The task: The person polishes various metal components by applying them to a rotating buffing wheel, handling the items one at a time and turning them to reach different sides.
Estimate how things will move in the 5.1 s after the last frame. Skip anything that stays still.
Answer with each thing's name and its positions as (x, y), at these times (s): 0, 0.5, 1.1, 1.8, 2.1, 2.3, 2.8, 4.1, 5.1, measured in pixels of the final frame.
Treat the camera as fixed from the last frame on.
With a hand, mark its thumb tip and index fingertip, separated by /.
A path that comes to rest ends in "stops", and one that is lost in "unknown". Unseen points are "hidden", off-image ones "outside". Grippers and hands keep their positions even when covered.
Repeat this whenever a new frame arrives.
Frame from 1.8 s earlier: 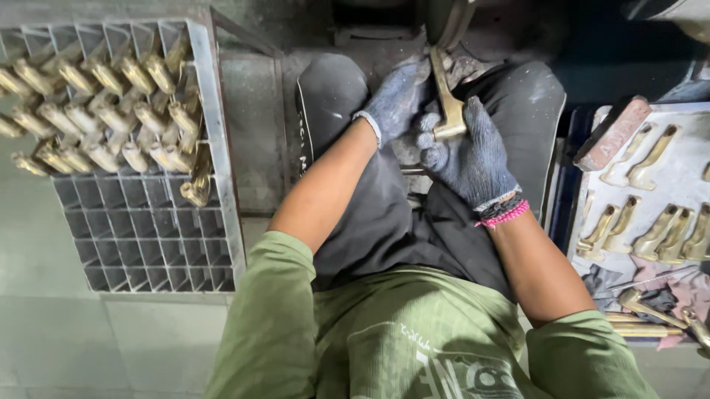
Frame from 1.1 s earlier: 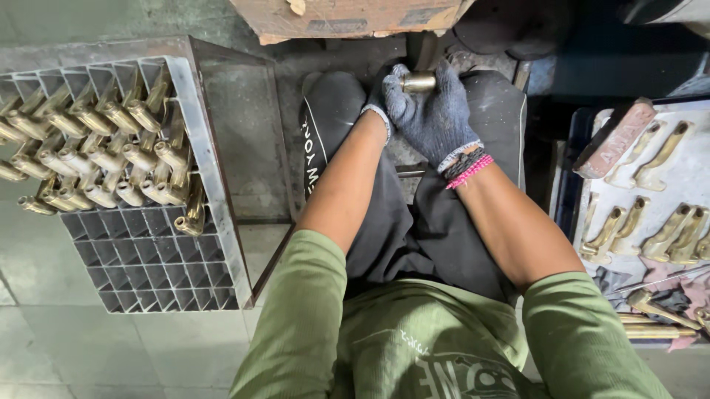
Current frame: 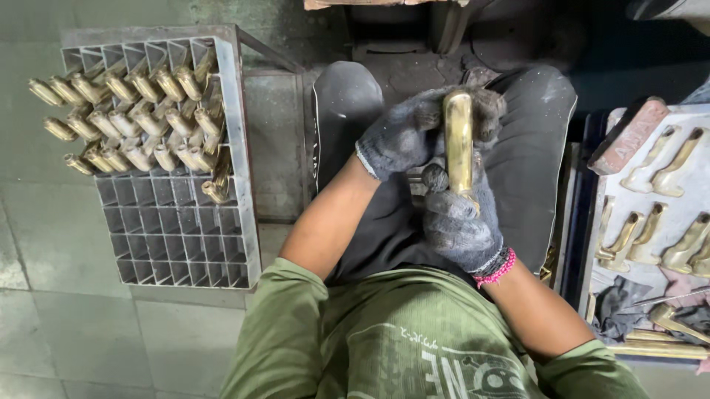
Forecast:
brass lever handle: (459, 146) (434, 116) (420, 93) (425, 86) (423, 81) (424, 77) (431, 85) (477, 103) (447, 71)
left hand: (433, 94)/(472, 85) (433, 100)/(443, 95) (418, 72)/(427, 79) (416, 58)/(431, 70) (408, 60)/(432, 66) (406, 64)/(424, 79) (393, 72)/(401, 57) (411, 139)/(419, 123) (411, 51)/(419, 80)
right hand: (473, 152)/(440, 177) (415, 152)/(424, 120) (406, 130)/(406, 130) (411, 87)/(427, 76) (408, 81)/(421, 76) (407, 73)/(419, 77) (487, 82)/(460, 84) (470, 99)/(462, 97) (484, 50)/(479, 60)

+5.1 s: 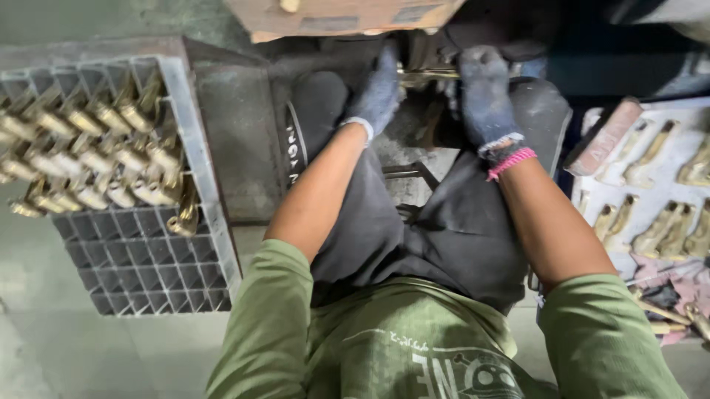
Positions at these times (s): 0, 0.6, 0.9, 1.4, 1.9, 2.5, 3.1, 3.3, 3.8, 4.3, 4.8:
brass lever handle: (428, 73) (402, 106) (401, 100) (415, 82) (410, 100) (413, 88) (455, 148) (432, 180) (437, 185) (432, 179) (441, 175)
reddish polishing compound bar: (603, 136) (603, 136) (603, 136) (603, 136) (603, 136) (603, 136) (603, 136) (603, 136) (603, 136) (621, 121) (420, 96)
left hand: (387, 49)/(399, 80) (372, 113)/(387, 111) (390, 93)/(402, 103) (408, 70)/(420, 80) (403, 87)/(414, 98) (408, 85)/(417, 79) (434, 209)/(432, 154) (423, 254)/(422, 184) (430, 262)/(433, 204) (432, 254)/(420, 194) (440, 253)/(429, 186)
right hand: (467, 53)/(462, 63) (438, 67)/(426, 76) (429, 71)/(420, 74) (434, 63)/(433, 68) (421, 73)/(413, 70) (435, 57)/(423, 56) (466, 133)/(471, 109) (437, 167)/(442, 134) (496, 136)/(499, 119) (605, 122)/(635, 122) (401, 102)/(415, 85)

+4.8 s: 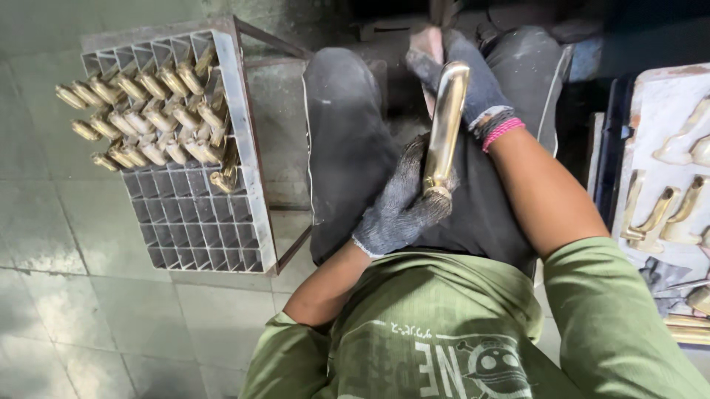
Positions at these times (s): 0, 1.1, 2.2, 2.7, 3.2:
brass lever handle: (445, 126) (437, 112) (418, 66) (427, 73) (430, 66)
reddish polishing compound bar: (429, 61) (653, 106) stops
left hand: (446, 204)/(435, 140) (433, 167)/(443, 147) (408, 36)/(433, 61) (424, 62)/(438, 86) (428, 43)/(436, 59)
right hand: (410, 68)/(425, 51) (507, 71)/(493, 69) (416, 54)/(412, 52) (436, 57)/(427, 58) (439, 43)/(428, 46)

